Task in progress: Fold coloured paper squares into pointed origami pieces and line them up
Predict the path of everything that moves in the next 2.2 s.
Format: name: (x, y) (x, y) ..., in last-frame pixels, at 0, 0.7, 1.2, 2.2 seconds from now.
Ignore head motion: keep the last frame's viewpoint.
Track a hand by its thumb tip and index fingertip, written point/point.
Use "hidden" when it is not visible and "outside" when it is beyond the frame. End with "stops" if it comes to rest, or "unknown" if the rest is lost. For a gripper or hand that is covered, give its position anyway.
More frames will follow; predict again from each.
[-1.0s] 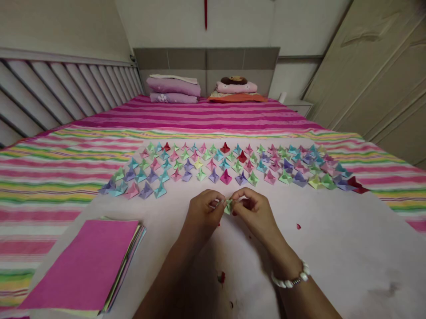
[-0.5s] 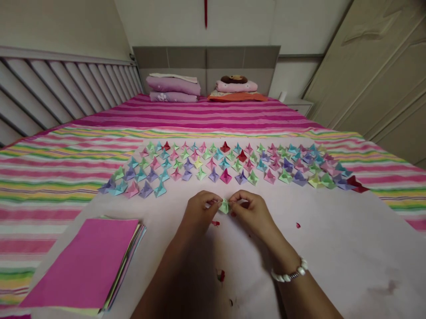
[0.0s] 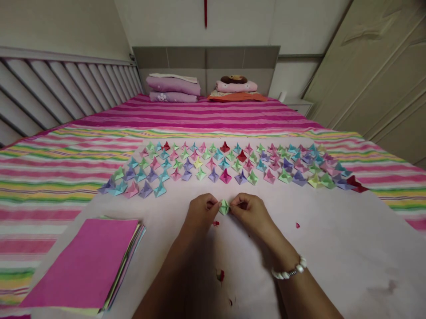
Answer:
left hand: (220, 203)/(219, 208) (212, 207)/(221, 206) (219, 207)/(226, 203) (221, 209)/(228, 206)

